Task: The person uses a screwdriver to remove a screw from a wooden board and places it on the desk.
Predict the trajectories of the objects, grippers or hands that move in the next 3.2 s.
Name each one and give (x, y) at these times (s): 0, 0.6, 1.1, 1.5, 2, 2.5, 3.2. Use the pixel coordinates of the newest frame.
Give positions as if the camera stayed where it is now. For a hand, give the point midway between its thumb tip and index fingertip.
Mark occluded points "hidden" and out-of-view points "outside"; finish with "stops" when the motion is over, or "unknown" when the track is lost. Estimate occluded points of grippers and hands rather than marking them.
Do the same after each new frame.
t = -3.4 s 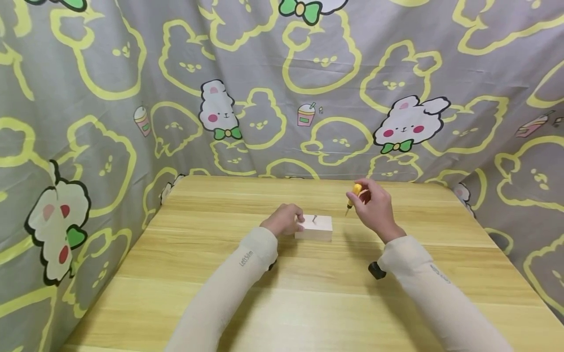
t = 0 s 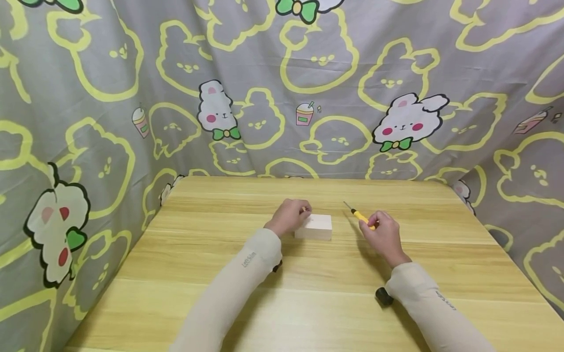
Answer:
small metal screw: (309, 212) (288, 213) hidden hidden hidden (281, 214) (281, 214)
left hand: (311, 214) (289, 217) (282, 229) (280, 233) stops
right hand: (368, 226) (369, 229) (370, 231) (369, 234) (366, 238) stops

